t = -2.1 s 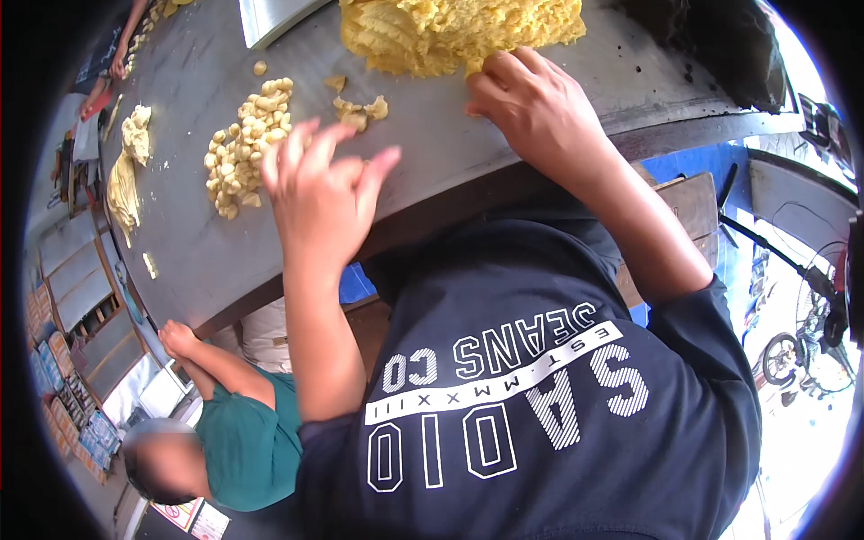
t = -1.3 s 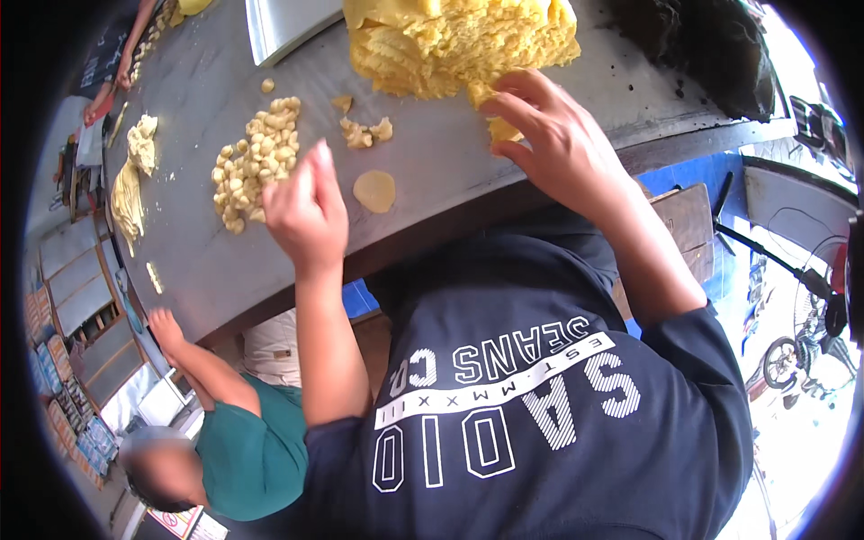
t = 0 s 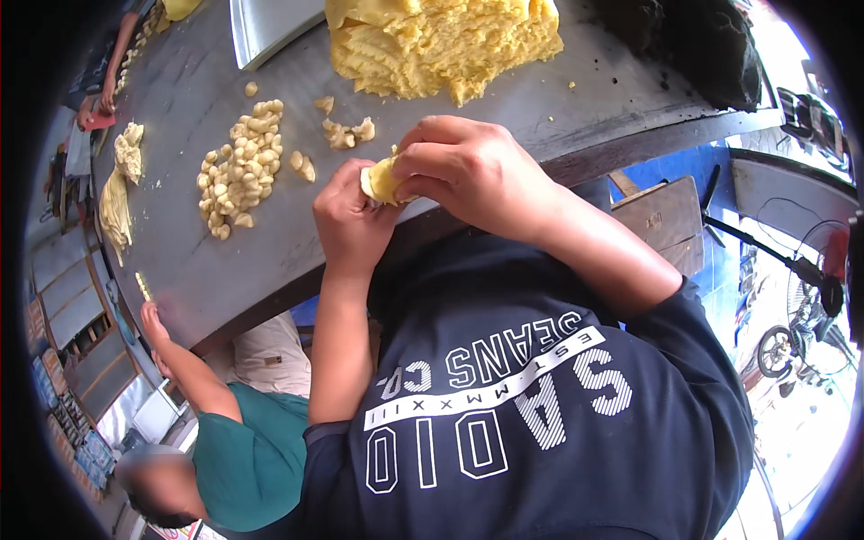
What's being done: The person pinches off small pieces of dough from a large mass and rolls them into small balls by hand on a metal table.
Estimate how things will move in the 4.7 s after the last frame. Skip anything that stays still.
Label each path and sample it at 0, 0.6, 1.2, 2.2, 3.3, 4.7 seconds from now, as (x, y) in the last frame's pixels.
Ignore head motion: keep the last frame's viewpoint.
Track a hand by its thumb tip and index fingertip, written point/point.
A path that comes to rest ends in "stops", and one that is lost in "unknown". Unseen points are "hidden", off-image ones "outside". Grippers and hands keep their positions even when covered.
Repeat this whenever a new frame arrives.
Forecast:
pale dough wrapper: (370, 182) (397, 216) (386, 190) (408, 213) hidden hidden
pale dough wrapper: hidden hidden hidden hidden (352, 197) (382, 203)
lump of yellow filling: hidden hidden hidden hidden (475, 105) (455, 106)
left hand: (400, 180)/(388, 166) (459, 229)/(412, 193) (364, 170)/(392, 177) (458, 222)/(416, 200) (369, 179)/(372, 195) (401, 194)/(390, 157)
right hand: (415, 195)/(400, 177) (400, 192)/(374, 157) (535, 120)/(528, 113) (416, 204)/(416, 165) (490, 119)/(481, 113) (482, 108)/(458, 101)

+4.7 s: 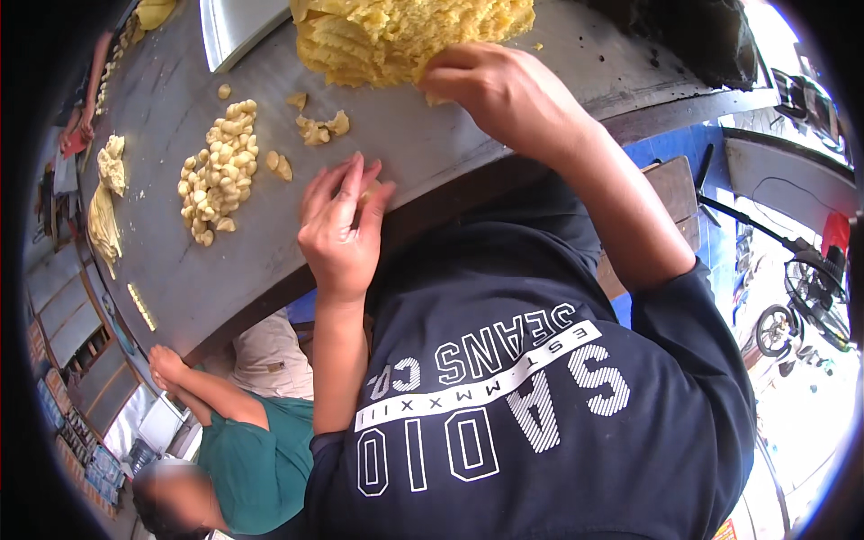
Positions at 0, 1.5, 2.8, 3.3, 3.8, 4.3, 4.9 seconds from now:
pale dough wrapper: (363, 197) (368, 166) hidden (350, 182) (335, 164) (361, 147) (356, 174)
lump of yellow filling: (435, 92) (493, 93) (472, 94) (487, 106) (437, 118) (472, 115) (371, 170)
left hand: (382, 186)/(368, 149) (361, 173)/(349, 157) (397, 85)/(380, 97) (334, 178)/(320, 170) (308, 169)/(298, 149) (338, 147)/(335, 124) (385, 164)/(374, 149)
right hand: (463, 92)/(437, 87) (492, 131)/(489, 110) (483, 102)/(484, 92) (489, 121)/(494, 98) (466, 121)/(449, 105) (470, 117)/(475, 101) (405, 175)/(388, 159)

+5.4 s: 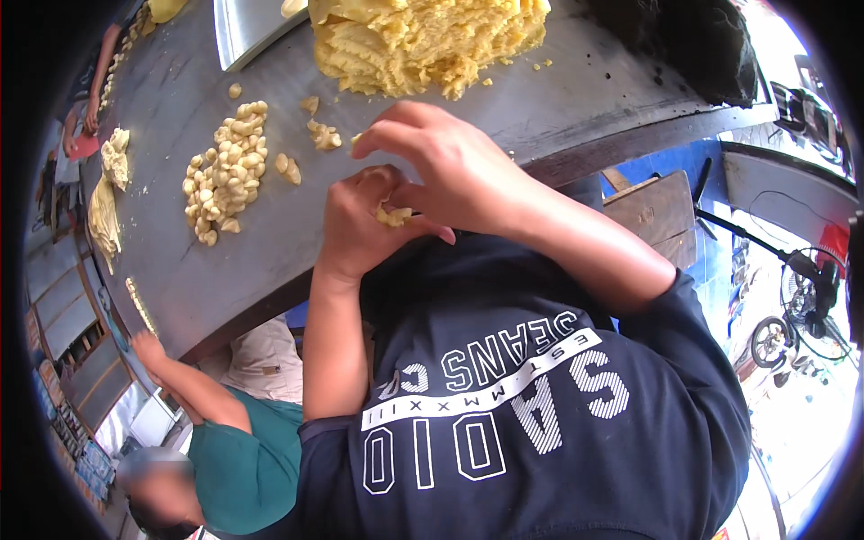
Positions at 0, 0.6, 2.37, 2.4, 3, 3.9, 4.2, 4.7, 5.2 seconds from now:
pale dough wrapper: (391, 215) (357, 183) (393, 209) (389, 207) hidden hidden hidden hidden hidden
pale dough wrapper: hidden hidden hidden hidden hidden (370, 181) (369, 192) stops
lump of yellow filling: (396, 213) (355, 176) hidden hidden hidden hidden hidden hidden hidden
lump of yellow filling: hidden hidden hidden hidden hidden (430, 128) (436, 123) (438, 132) (449, 110)
left hand: (450, 230)/(404, 192) (329, 163)/(371, 166) (441, 218)/(405, 196) (438, 216)/(404, 195) (445, 215)/(403, 202) (380, 180)/(372, 146) (373, 192)/(358, 138) (372, 199)/(355, 160) (364, 195)/(353, 195)
right hand: (395, 193)/(367, 151) (540, 89)/(550, 57) (396, 189)/(387, 160) (392, 191)/(382, 162) (372, 129)/(357, 110) (463, 132)/(442, 120) (463, 127)/(456, 122) (446, 152)/(437, 134) (471, 137)/(459, 124)

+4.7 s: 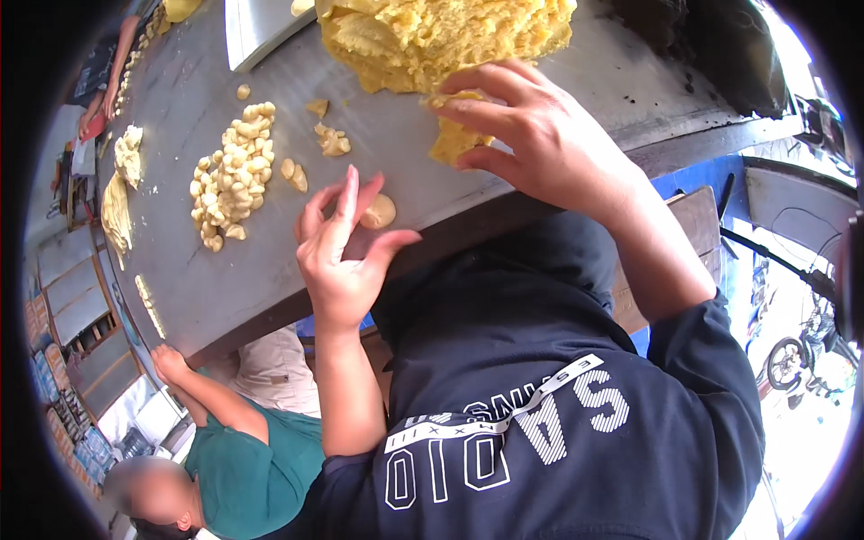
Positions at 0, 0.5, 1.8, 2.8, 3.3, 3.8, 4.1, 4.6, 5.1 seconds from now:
pale dough wrapper: (377, 211) (377, 207) (354, 203) (361, 199) (365, 198) (353, 189) (383, 196) (404, 216) hidden
lump of yellow filling: (456, 138) (469, 113) (491, 113) (489, 121) (473, 154) (373, 185) (395, 192) hidden hidden
left hand: (384, 210)/(365, 166) (375, 205)/(363, 205) (359, 207)/(349, 187) (437, 117)/(412, 127) (350, 195)/(339, 188) (368, 189)/(359, 151) (433, 195)/(402, 171) (462, 227)/(418, 205) (402, 199)/(392, 208)
right hand: (465, 160)/(456, 140) (493, 145)/(479, 129) (504, 141)/(491, 122) (474, 146)/(477, 135) (491, 175)/(476, 148) (406, 210)/(397, 190) (424, 234)/(413, 217) (429, 175)/(402, 144) (533, 136)/(523, 118)

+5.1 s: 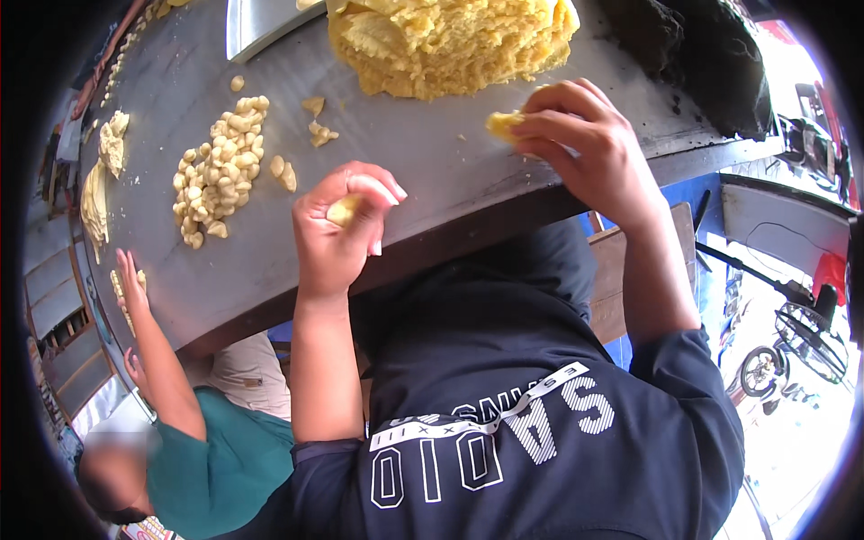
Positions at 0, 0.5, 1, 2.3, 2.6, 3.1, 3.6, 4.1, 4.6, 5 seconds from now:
pale dough wrapper: (343, 209) (340, 213) (380, 204) (373, 213) (371, 215) (369, 211) (346, 180) (347, 192) stops
lump of yellow filling: hidden hidden (477, 160) (493, 122) (489, 102) (475, 144) (499, 150) (482, 99) (498, 129) (502, 117)
left hand: (395, 205)/(382, 214) (397, 216)/(383, 224) (376, 210)/(376, 169) (371, 225)/(369, 211) (367, 204)/(358, 196) (343, 194)/(329, 173) (342, 190)/(333, 174) (355, 209)/(347, 183) (421, 110)/(383, 119) (429, 125)/(409, 137)
right hand: (525, 148)/(516, 131) (406, 117)/(401, 96) (497, 175)/(473, 168) (504, 162)/(492, 143) (509, 141)/(486, 127) (485, 166)/(479, 139) (499, 174)/(499, 148) (485, 152)/(482, 135) (496, 169)/(493, 149) (491, 150)/(486, 135)

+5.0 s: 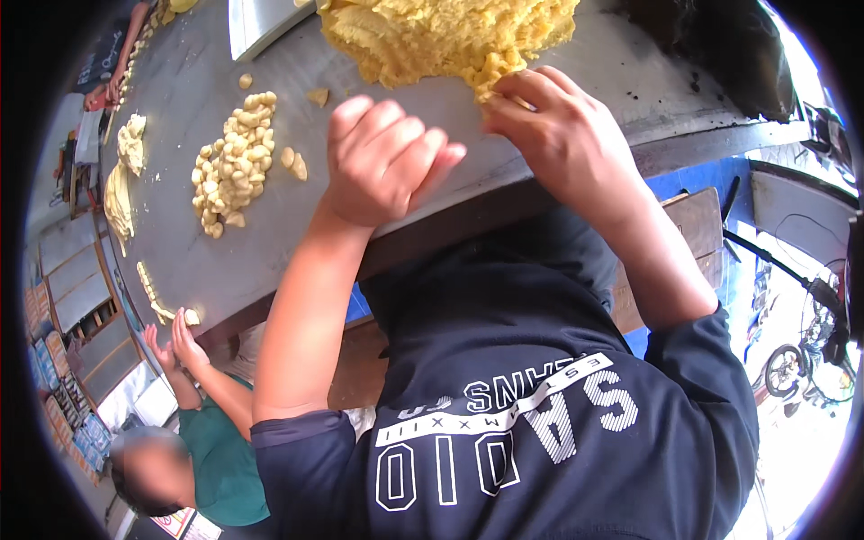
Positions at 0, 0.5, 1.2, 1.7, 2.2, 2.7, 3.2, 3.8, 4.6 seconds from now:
pale dough wrapper: (360, 184) (361, 186) (374, 202) (403, 232) (378, 172) (382, 187) (421, 225) (414, 235) hidden
lump of yellow filling: (508, 99) (467, 150) (387, 198) hidden hidden hidden hidden hidden hidden
left hand: (431, 110)/(414, 123) (343, 186)/(335, 178) (397, 182)/(387, 164) (461, 255)/(424, 197) (371, 170)/(396, 151) (412, 191)/(399, 170) (475, 256)/(422, 218) (472, 254)/(425, 227) (403, 260)/(366, 229)
right hand: (498, 132)/(492, 117) (488, 174)/(469, 153) (412, 211)/(387, 185) (409, 213)/(377, 167) (487, 130)/(459, 94) (468, 128)/(453, 109) (431, 211)/(427, 173) (429, 213)/(402, 155) (408, 150)/(400, 134)

